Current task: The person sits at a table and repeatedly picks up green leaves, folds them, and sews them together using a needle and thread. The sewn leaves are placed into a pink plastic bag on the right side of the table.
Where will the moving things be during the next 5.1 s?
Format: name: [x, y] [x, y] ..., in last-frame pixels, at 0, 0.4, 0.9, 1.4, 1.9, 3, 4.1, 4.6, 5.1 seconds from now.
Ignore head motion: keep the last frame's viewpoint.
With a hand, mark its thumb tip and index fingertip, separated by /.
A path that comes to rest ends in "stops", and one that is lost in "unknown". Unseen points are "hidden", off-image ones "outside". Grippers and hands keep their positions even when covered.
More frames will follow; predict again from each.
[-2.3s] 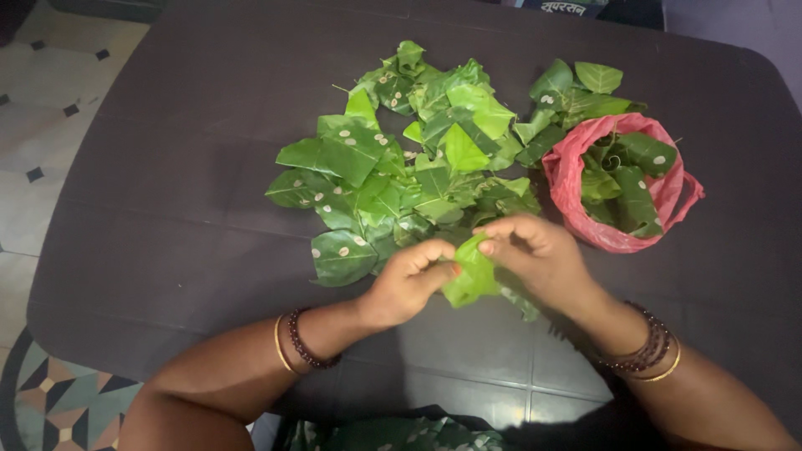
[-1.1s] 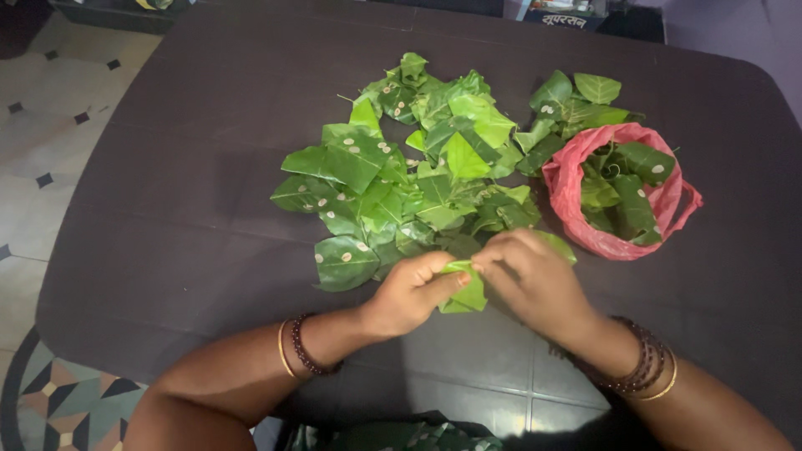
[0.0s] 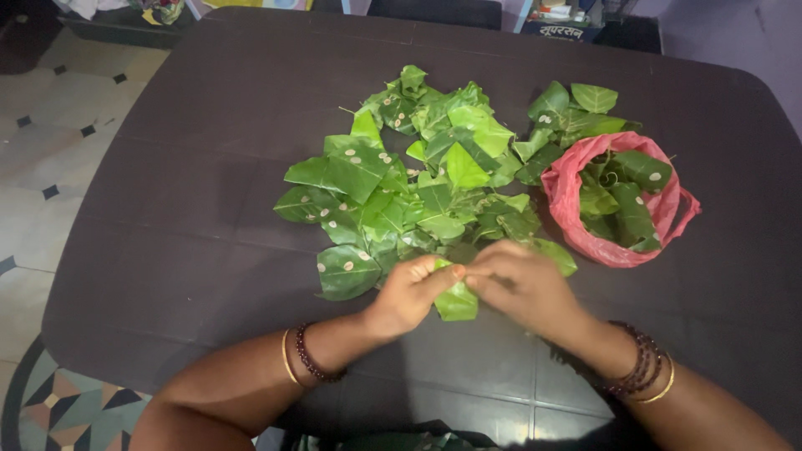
large bright green leaf: [455, 288] [456, 285] [454, 273] [452, 262] [476, 258] [606, 167] [620, 178] stops
dark green leaf with brown patch: hidden hidden hidden hidden hidden [516, 228] [472, 265] [478, 288] [479, 290]
left hand: [456, 272]/[459, 285] [460, 275]/[458, 290] [457, 277]/[466, 277] [455, 274]/[461, 272] [464, 291]/[468, 255] [461, 283]/[469, 273] [461, 276]/[461, 278] [464, 281]/[465, 289] [467, 280]/[472, 283]
right hand: [472, 284]/[470, 272] [475, 285]/[474, 271] [478, 284]/[475, 271] [475, 281]/[474, 268] [508, 263]/[505, 257] [585, 198]/[595, 198] [487, 269]/[482, 255] [487, 278]/[472, 272] [483, 274]/[475, 262]

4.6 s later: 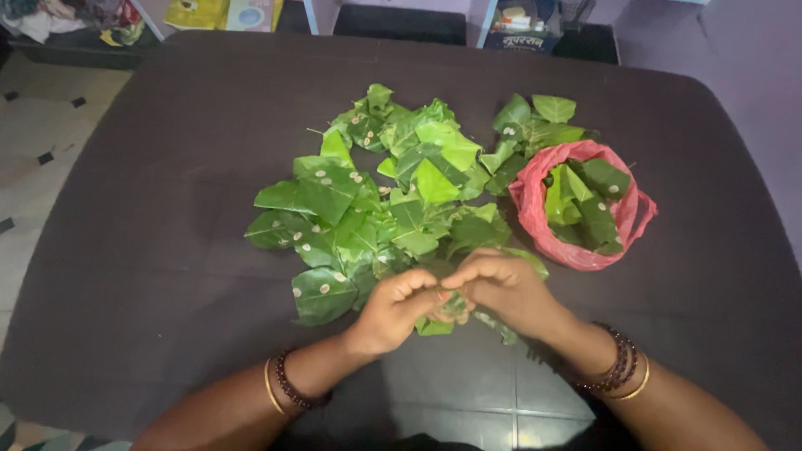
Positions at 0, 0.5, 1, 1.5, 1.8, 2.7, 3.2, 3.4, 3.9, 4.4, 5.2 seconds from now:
dark green leaf with brown patch: [454, 301] [455, 302] [453, 295] [450, 292] [454, 299] [603, 218] [567, 223] [563, 238] stops
small round pale green leaf: [448, 274] [448, 274] [448, 274] [448, 274] [448, 274] [448, 274] [448, 274] [448, 274] [449, 275] [434, 291] [437, 281]
left hand: [440, 294]/[442, 301] [444, 292]/[448, 295] [441, 291]/[440, 282] [439, 292]/[437, 282] [439, 291]/[437, 284] [460, 337]/[468, 323] [435, 309]/[450, 304] [417, 287]/[434, 277] [430, 295]/[416, 260] [434, 301]/[437, 302] [432, 285]/[441, 292]
right hand: [462, 290]/[447, 285] [458, 285]/[450, 274] [458, 287]/[454, 285] [457, 286]/[447, 275] [455, 296]/[451, 292] [608, 219]/[604, 209] [568, 243]/[566, 238] [472, 282]/[468, 251] [468, 277]/[458, 249] [455, 292]/[438, 278] [449, 289]/[447, 275]

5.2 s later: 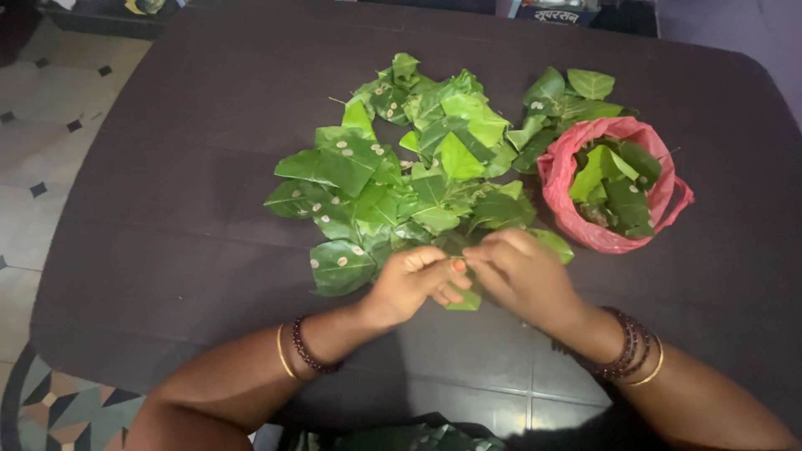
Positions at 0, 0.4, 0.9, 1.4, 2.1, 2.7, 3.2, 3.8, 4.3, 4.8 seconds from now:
small round pale green leaf: [459, 259] [460, 260] [462, 265] [612, 198] hidden hidden hidden hidden hidden hidden
pointed green leaf with pale underside: [499, 208] [499, 208] [499, 208] [499, 208] [499, 208] [490, 221] [483, 230] [463, 282] [462, 303] [457, 300]
left hand: [454, 263]/[462, 271] [448, 266]/[459, 268] [455, 273]/[458, 262] [454, 270]/[457, 247] [456, 275]/[462, 263] [452, 272]/[460, 261] [451, 272]/[458, 259] [461, 287]/[459, 287] [462, 283]/[473, 284] [458, 281]/[465, 283]
right hand: [472, 266]/[471, 252] [471, 271]/[461, 248] [474, 276]/[467, 263] [581, 195]/[580, 194] [617, 176]/[608, 155] [498, 237]/[478, 202] [493, 246]/[491, 215] [477, 269]/[469, 249] [472, 276]/[459, 259] [467, 283]/[460, 271]

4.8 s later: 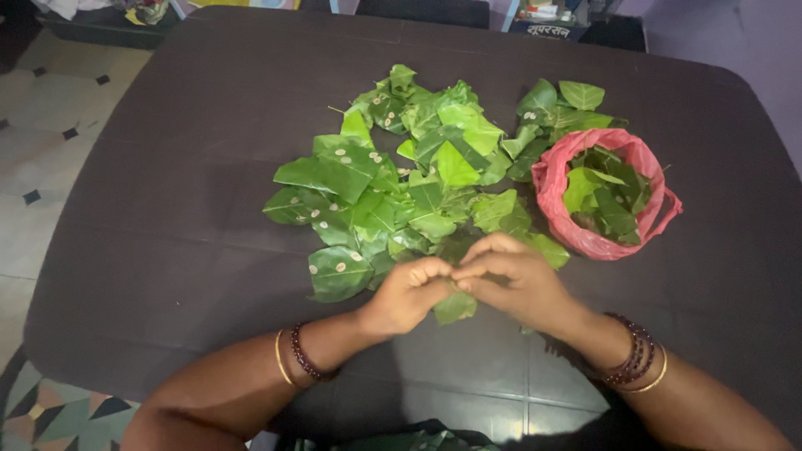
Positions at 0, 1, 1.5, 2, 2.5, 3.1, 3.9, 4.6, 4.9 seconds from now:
pointed green leaf with pale underside: [455, 303] [455, 296] [452, 283] [450, 281] [459, 270] [579, 201] hidden hidden hidden
small lime green leaf piece: [463, 299] [463, 299] [463, 299] [463, 299] [463, 299] [463, 299] [460, 296] [459, 271] [454, 276]
left hand: [455, 285]/[463, 287] [449, 274]/[463, 287] [448, 269]/[455, 275] [449, 266]/[451, 277] [451, 267]/[455, 279] [453, 284]/[454, 273] [452, 289]/[450, 276] [447, 270]/[445, 261] [443, 268]/[447, 254]
right hand: [464, 287]/[458, 275] [472, 289]/[465, 268] [467, 268]/[461, 260] [468, 284]/[463, 274] [468, 282]/[466, 270] [556, 210]/[555, 197] [567, 187]/[573, 183] [475, 276]/[463, 247] [474, 286]/[457, 269]

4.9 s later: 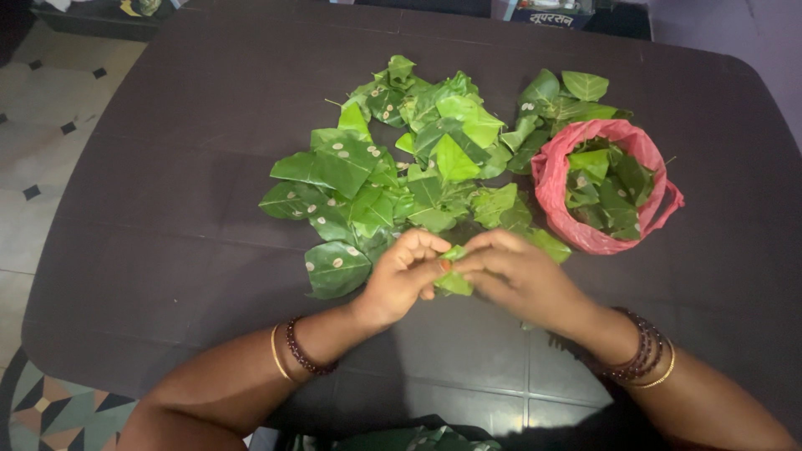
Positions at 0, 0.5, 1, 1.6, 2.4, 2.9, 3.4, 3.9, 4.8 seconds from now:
small lime green leaf piece: [454, 272] [445, 272] [461, 274] [452, 282] [455, 290] [456, 282] [454, 283] [450, 280] [448, 268]
left hand: [443, 264]/[447, 250] [436, 248]/[453, 251] [457, 291]/[449, 235] [450, 283]/[459, 280] [452, 279]/[456, 284] [452, 279]/[467, 279] [451, 280]/[462, 285] [449, 278]/[453, 284] [445, 271]/[457, 274]
right hand: [474, 281]/[457, 264] [472, 281]/[457, 267] [477, 268]/[475, 259] [475, 288]/[465, 274] [471, 288]/[465, 270] [470, 273]/[468, 267] [470, 283]/[463, 274] [465, 283]/[462, 272] [464, 276]/[463, 261]

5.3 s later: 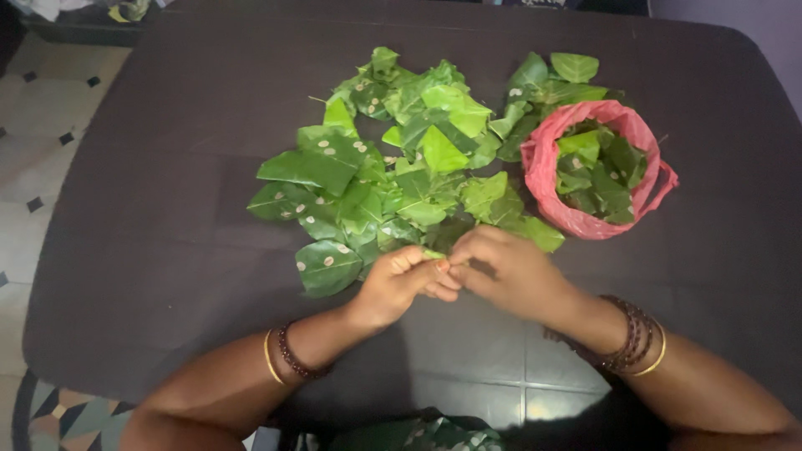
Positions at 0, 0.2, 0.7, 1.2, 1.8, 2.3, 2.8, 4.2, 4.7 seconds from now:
small lime green leaf piece: [437, 257] [466, 232] [566, 169] stops
ragged light green leaf: [484, 194] [484, 194] [484, 194] [484, 194] [465, 225] [461, 255] [454, 260] [441, 271] [435, 262]
left hand: [438, 265]/[450, 270] [449, 280]/[455, 260] [444, 281]/[450, 248] [443, 278]/[445, 247] [445, 276]/[449, 251] [464, 297]/[449, 271] [448, 278]/[446, 270] [449, 283]/[457, 282] [441, 270]/[452, 279]
right hand: [454, 274]/[455, 262] [486, 247]/[483, 235] [570, 172]/[568, 167] [532, 214]/[518, 199] [492, 243]/[483, 223] [466, 253]/[470, 254] [455, 271]/[461, 261] [456, 277]/[450, 267] [455, 283]/[451, 265]

